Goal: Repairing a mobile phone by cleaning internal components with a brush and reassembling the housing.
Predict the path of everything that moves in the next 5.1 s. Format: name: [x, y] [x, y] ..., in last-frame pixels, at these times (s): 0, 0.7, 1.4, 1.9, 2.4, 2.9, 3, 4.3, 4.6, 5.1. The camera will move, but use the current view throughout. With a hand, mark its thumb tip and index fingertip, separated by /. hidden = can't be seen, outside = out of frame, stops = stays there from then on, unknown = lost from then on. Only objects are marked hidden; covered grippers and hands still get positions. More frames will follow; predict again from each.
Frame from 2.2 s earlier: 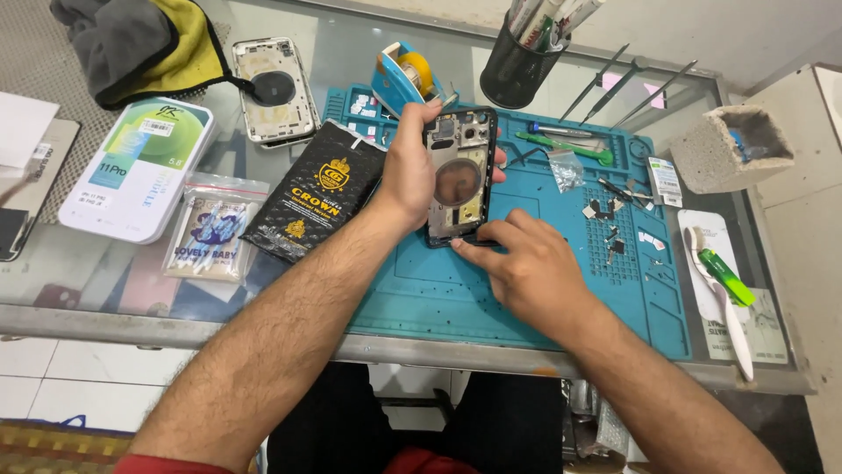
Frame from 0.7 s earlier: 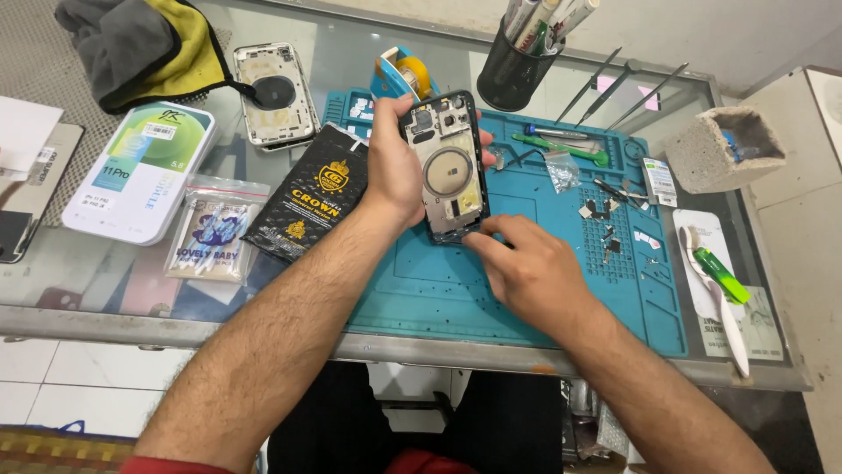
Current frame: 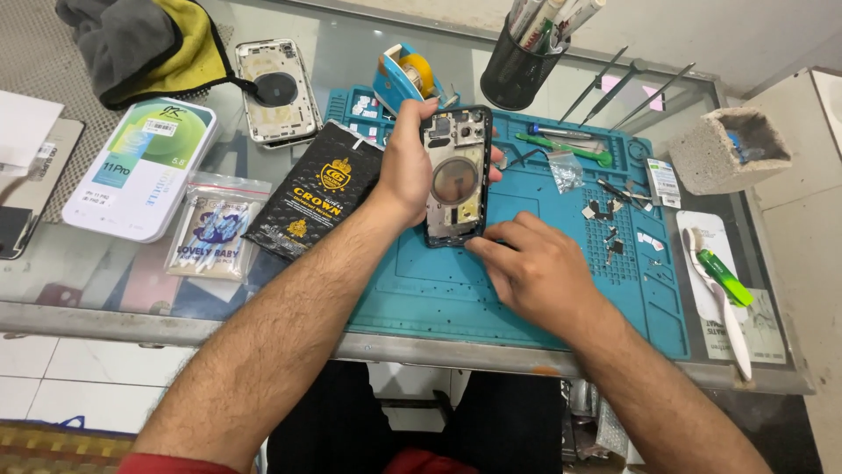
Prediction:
black phone housing with charging coil: [457, 176] [454, 175] [454, 177] [453, 174] [455, 176] [450, 161] [449, 161] [454, 158] [453, 158] [459, 170]
thin black pry tool: [495, 242] [490, 243] [490, 242] [485, 241] [473, 241] [461, 240] [461, 238] [462, 239] hidden hidden
left hand: [439, 105]/[495, 133] [435, 105]/[491, 129] [435, 104]/[490, 129] [433, 104]/[491, 127] [431, 106]/[489, 126] [403, 96]/[477, 113] [404, 97]/[477, 112] [407, 97]/[484, 94] [409, 99]/[482, 96] [431, 105]/[492, 118]

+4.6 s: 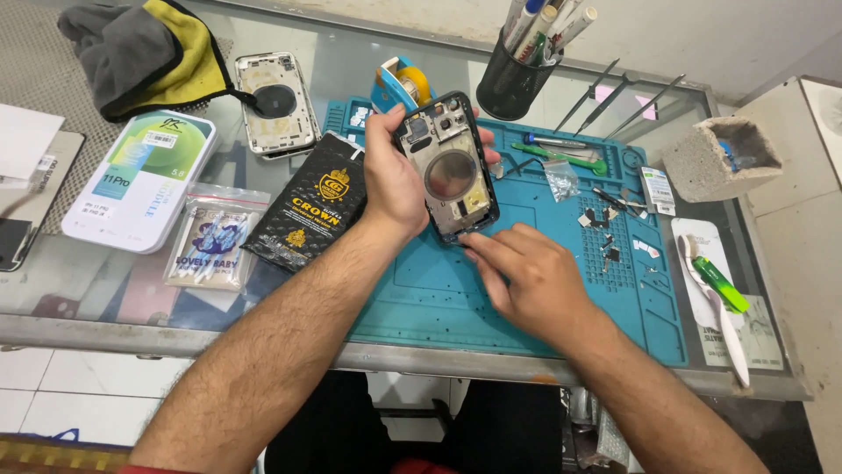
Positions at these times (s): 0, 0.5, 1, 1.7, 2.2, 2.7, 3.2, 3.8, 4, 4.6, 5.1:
black phone housing with charging coil: [450, 169] [456, 180] [458, 188] [458, 190] [458, 189] [454, 189] [444, 173] [443, 175] [444, 176] [453, 189] [449, 188]
thin black pry tool: hidden hidden hidden hidden hidden hidden [504, 270] [502, 283] [490, 287] [494, 250] [492, 254]
left hand: [406, 112]/[478, 108] [428, 117]/[488, 130] [451, 120]/[500, 142] [451, 121]/[499, 147] [448, 119]/[496, 146] [436, 119]/[491, 144] [394, 100]/[466, 108] [396, 102]/[466, 111] [399, 102]/[468, 114] [446, 109]/[493, 141] [432, 115]/[486, 141]
right hand: [473, 249]/[468, 248] [474, 262]/[468, 261] [480, 259]/[465, 233] [493, 255]/[477, 251] [496, 253]/[474, 253] [492, 261]/[476, 252] [496, 248]/[485, 242] [503, 252]/[481, 247] [489, 261]/[463, 251] [489, 251]/[471, 252] [488, 256]/[466, 256]

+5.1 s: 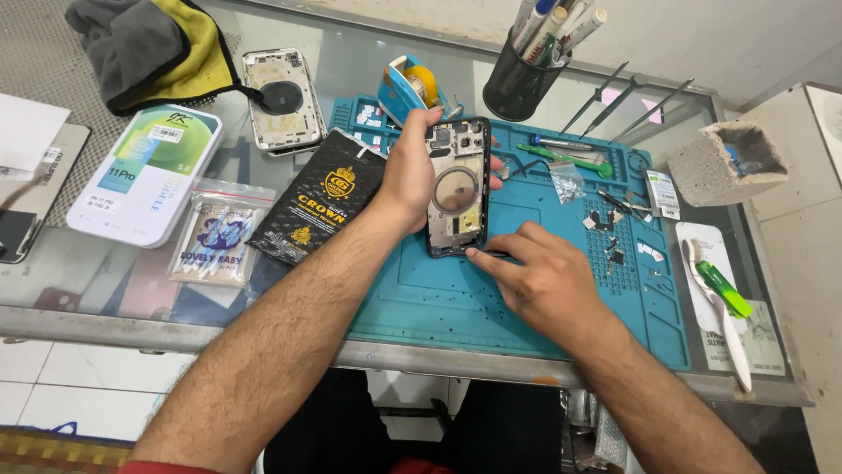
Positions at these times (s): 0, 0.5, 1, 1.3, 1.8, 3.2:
black phone housing with charging coil: [457, 187] [453, 186] [453, 185] [445, 173] [447, 168] [448, 185]
thin black pry tool: [497, 254] [486, 258] [479, 256] [455, 251] [455, 248] [484, 260]
left hand: [441, 113]/[495, 141] [431, 114]/[484, 137] [430, 113]/[481, 136] [410, 99]/[472, 115] [405, 102]/[470, 115] [421, 111]/[473, 136]
right hand: [494, 256]/[471, 256] [491, 266]/[463, 257] [476, 261]/[452, 256] [472, 261]/[459, 249] [468, 256]/[469, 251] [480, 263]/[456, 261]

